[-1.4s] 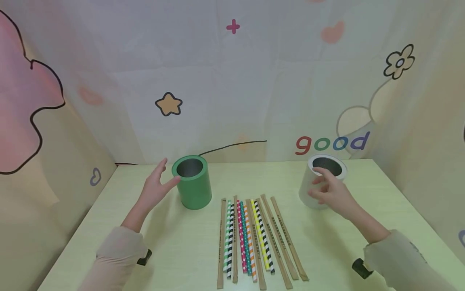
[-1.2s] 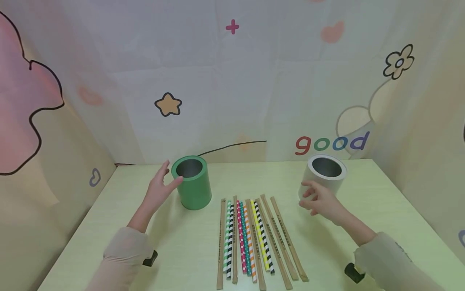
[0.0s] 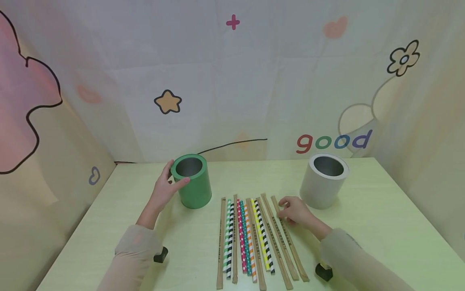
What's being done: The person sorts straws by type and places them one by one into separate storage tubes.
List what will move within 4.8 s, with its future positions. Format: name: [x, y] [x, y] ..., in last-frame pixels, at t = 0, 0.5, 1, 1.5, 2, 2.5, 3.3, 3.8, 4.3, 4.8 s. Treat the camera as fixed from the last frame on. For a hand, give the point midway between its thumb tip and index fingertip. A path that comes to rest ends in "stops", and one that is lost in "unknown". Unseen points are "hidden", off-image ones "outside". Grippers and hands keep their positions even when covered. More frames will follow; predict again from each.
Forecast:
brown paper-wrapped straw: [289, 238] [292, 237] [292, 227] [262, 169] [232, 132] [212, 148] [201, 163] stops
right hand: [277, 205] [277, 206] [278, 194] [263, 146] [244, 119] [223, 136] [208, 158] [239, 172] [266, 192] [268, 205]

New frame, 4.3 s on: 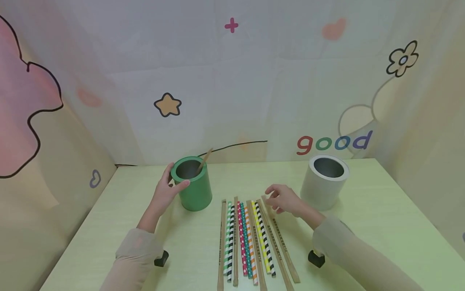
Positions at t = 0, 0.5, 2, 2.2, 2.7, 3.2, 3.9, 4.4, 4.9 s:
brown paper-wrapped straw: [280, 238] [280, 238] [283, 223] [277, 212] [242, 149] [221, 138] [209, 156] [203, 161] [204, 161]
right hand: [266, 194] [269, 206] [269, 192] [265, 181] [247, 132] [233, 130] [215, 152] [209, 162] [215, 166]

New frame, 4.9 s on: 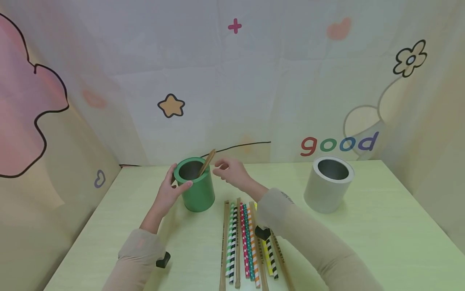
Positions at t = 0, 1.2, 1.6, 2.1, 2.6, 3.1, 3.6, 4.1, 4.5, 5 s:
brown paper-wrapped straw: [278, 249] [278, 249] [278, 249] [279, 247] [292, 245] [296, 245] [284, 221] [254, 164] [237, 140] [227, 144]
right hand: [218, 167] [260, 195] [265, 203] [265, 209] [274, 211] [274, 209] [266, 185] [256, 137] [251, 120] [240, 131]

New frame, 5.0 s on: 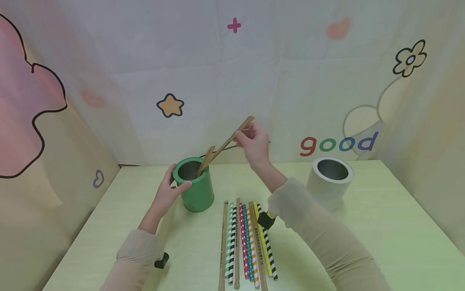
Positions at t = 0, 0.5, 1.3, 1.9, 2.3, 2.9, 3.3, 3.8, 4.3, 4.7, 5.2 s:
brown paper-wrapped straw: [226, 144] [213, 154] [206, 164] stops
yellow straw: [262, 238] [262, 238] [262, 238] [262, 238] [262, 238] [262, 238] [262, 238] [268, 243] stops
right hand: [239, 131] [223, 145] [212, 160] [227, 174] [239, 186] [248, 202] [251, 209] [253, 210] [255, 214] [255, 218] [255, 218]

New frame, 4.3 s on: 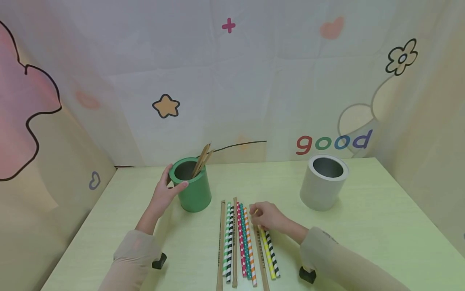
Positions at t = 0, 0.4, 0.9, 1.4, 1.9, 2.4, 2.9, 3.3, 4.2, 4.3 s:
brown paper-wrapped straw: [259, 247] [258, 247] [258, 247] [258, 248] [258, 249] [260, 248] [259, 248] [260, 249] [255, 239] [252, 233]
yellow straw: [265, 242] [266, 243] [268, 244] [268, 244] [268, 244] [268, 244] [268, 244] [268, 244] [263, 242] [254, 243]
black and white striped straw: [270, 241] [272, 240] [272, 240] [272, 240] [272, 240] [272, 240] [272, 240] [272, 240] [267, 239] [257, 239]
right hand: [252, 213] [252, 217] [252, 217] [251, 215] [253, 218] [253, 218] [254, 218] [252, 217] [250, 201] [249, 196]

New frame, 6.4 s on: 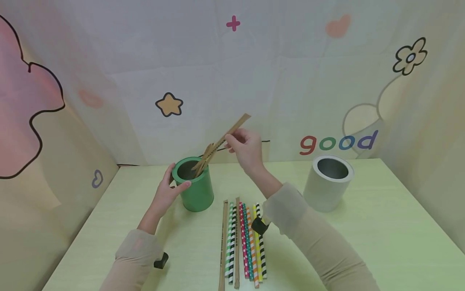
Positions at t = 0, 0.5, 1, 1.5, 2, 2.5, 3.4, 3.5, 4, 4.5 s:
brown paper-wrapped straw: [220, 142] [214, 154] [207, 160] stops
right hand: [228, 137] [219, 151] [209, 163] [207, 169] [223, 177] [231, 198] [236, 212] stops

